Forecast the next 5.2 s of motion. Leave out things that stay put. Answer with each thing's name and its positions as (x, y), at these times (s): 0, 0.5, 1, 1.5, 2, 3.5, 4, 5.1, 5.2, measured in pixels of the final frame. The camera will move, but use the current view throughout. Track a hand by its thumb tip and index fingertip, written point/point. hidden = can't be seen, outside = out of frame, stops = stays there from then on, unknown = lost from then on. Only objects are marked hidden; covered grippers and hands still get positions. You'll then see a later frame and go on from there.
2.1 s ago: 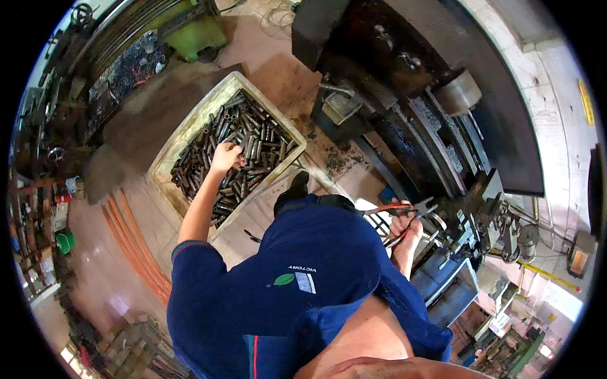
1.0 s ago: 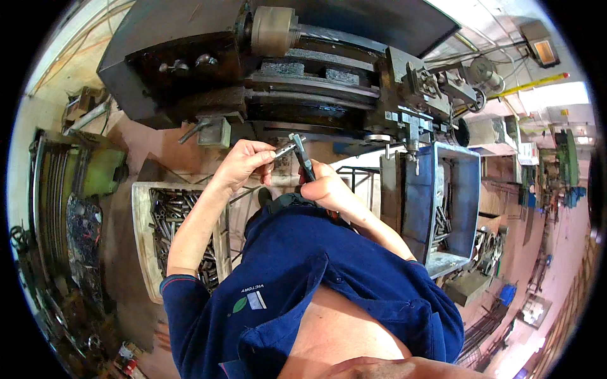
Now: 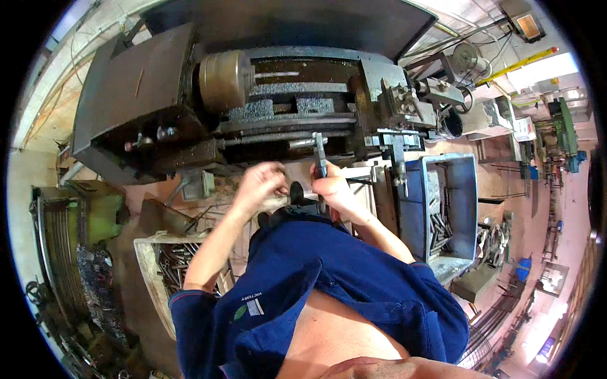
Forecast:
red-handled pliers: (321, 161) (328, 109) (319, 102) (285, 103) (298, 103) (297, 99) (284, 99) (420, 206) (427, 210)
short metal tube: (307, 142) (314, 87) (307, 84) (271, 90) (285, 90) (284, 81) (273, 82) hidden hidden
left hand: (284, 175)/(285, 168) (332, 165)/(332, 141) (330, 156)/(331, 134) (307, 159)/(304, 135) (310, 162)/(309, 138) (313, 152)/(311, 137) (304, 151)/(304, 140) (317, 195)/(320, 182) (301, 197)/(301, 186)
right hand: (314, 184)/(313, 175) (317, 124)/(321, 117) (308, 118)/(313, 110) (279, 119)/(285, 115) (286, 117)/(293, 112) (286, 111)/(289, 110) (275, 115)/(282, 113) (409, 208)/(409, 198) (425, 208)/(424, 199)

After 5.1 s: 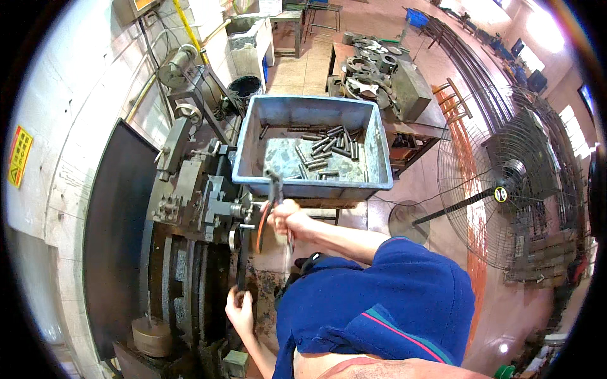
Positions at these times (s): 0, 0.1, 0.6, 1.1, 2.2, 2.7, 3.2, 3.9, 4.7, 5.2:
red-handled pliers: (274, 198) (284, 184) (268, 268) (263, 292) (256, 291) (255, 350) (249, 336) (246, 327) (205, 285) (181, 270)
short metal tube: hidden hidden hidden hidden outside outside (240, 356) (231, 343) (186, 288) (164, 272)
left hand: (248, 294)/(240, 287) (252, 303)/(245, 298) (257, 342)/(261, 343) outside outside outside (247, 367)/(238, 367) (235, 357)/(229, 354) (254, 310)/(234, 299) (223, 280)/(210, 267)
right hand: (272, 214)/(263, 211) (281, 188)/(272, 187) (272, 263)/(267, 268) (258, 285)/(257, 292) (256, 289)/(257, 295) (270, 345)/(266, 349) (267, 339)/(262, 336) (265, 334)/(260, 330) (220, 299)/(213, 294) (191, 283)/(186, 275)

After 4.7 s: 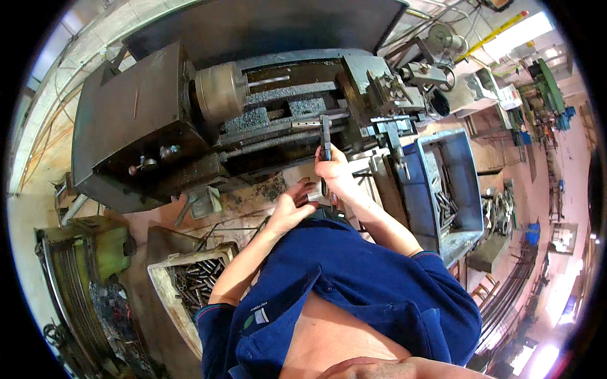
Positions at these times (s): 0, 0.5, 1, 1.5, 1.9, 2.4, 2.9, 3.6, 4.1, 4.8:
red-handled pliers: (326, 146) (322, 112) (308, 100) (296, 103) (293, 103) (283, 104) (288, 103) (280, 100) (286, 100) (377, 167)
short metal tube: (310, 123) (308, 91) (293, 83) (282, 86) (278, 87) (267, 87) (270, 84) (264, 84) (269, 83) (396, 151)
left hand: (315, 205)/(311, 179) (337, 163)/(335, 142) (324, 152)/(326, 140) (313, 155)/(310, 141) (315, 151)/(312, 139) (312, 151)/(306, 137) (311, 149)/(308, 143) (309, 147)/(307, 143) (311, 148)/(310, 142) (355, 208)/(346, 169)
right hand: (316, 166)/(317, 157) (317, 127)/(318, 118) (304, 117)/(306, 112) (288, 120)/(291, 114) (287, 121)/(289, 116) (281, 121)/(284, 116) (282, 123)/(285, 117) (277, 119)/(281, 116) (282, 118)/(285, 114) (367, 173)/(369, 161)

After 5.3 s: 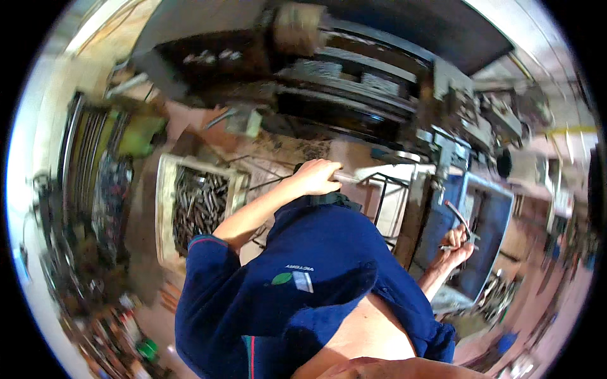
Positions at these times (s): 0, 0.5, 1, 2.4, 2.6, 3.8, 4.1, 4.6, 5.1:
red-handled pliers: (465, 237) (382, 182) (368, 166) (335, 153) (309, 149) (364, 137) (385, 115) (394, 86) (383, 75)
short metal tube: hidden hidden hidden (208, 163) (247, 134) (358, 109) (387, 88) (389, 60) (378, 52)
left hand: (341, 185)/(341, 164) (212, 176)/(214, 174) (203, 176)/(198, 178) (197, 168)/(202, 164) (231, 140)/(236, 138) (311, 133)/(318, 122) (354, 170)/(366, 141) (385, 139)/(392, 122) (380, 126)/(384, 114)
right hand: (466, 238)/(465, 224) (396, 180)/(380, 173) (378, 167)/(361, 162) (337, 164)/(324, 153) (314, 181)/(303, 172) (346, 153)/(351, 144) (368, 124)/(373, 117) (380, 99)/(384, 88) (368, 88)/(374, 85)

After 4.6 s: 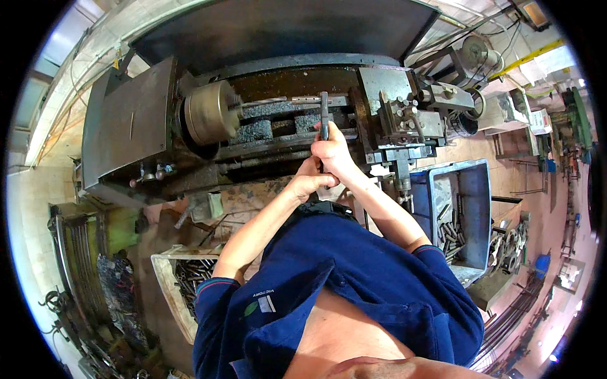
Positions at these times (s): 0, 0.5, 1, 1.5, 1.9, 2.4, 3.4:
red-handled pliers: (324, 125) (309, 120) (296, 122) (282, 124) (285, 123) (281, 121) (294, 120)
short metal tube: (309, 99) (295, 98) (282, 101) (265, 104) (270, 103) (264, 102) (279, 97)
left hand: (334, 183)/(336, 159) (322, 179)/(325, 156) (311, 181)/(312, 160) (306, 181)/(308, 162) (310, 180)/(310, 159) (305, 176)/(304, 157) (312, 177)/(314, 161)
right hand: (315, 146)/(316, 131) (300, 141)/(305, 132) (285, 143)/(290, 135) (279, 144)/(284, 137) (281, 143)/(286, 136) (276, 141)/(281, 136) (288, 138)/(291, 135)

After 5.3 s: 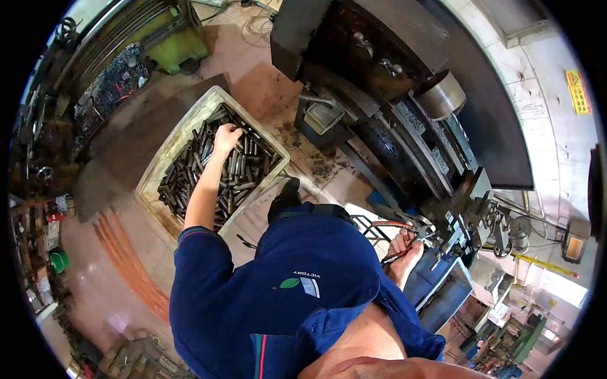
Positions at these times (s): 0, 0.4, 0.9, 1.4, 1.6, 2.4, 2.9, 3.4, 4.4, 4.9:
red-handled pliers: (408, 232) (402, 225) (400, 222) (401, 228) (398, 226) (389, 189) (391, 201) (393, 202) (445, 180) (453, 170)
short metal tube: hidden hidden hidden hidden (245, 143) (340, 132) (387, 172) (396, 177) (454, 160) (461, 150)
left hand: (240, 131)/(239, 131) (246, 129)/(240, 135) (242, 128)/(242, 133) (246, 130)/(242, 137) (245, 129)/(241, 138) (315, 128)/(322, 127) (378, 166)/(380, 165) (388, 167)/(388, 169) (414, 217)/(423, 200) (437, 208)/(438, 193)
right hand: (417, 239)/(409, 225) (411, 230)/(400, 219) (407, 227)/(396, 217) (405, 232)/(395, 221) (403, 232)/(394, 221) (382, 211)/(376, 189) (378, 224)/(382, 212) (379, 219)/(387, 210) (433, 182)/(437, 179) (442, 173)/(445, 167)

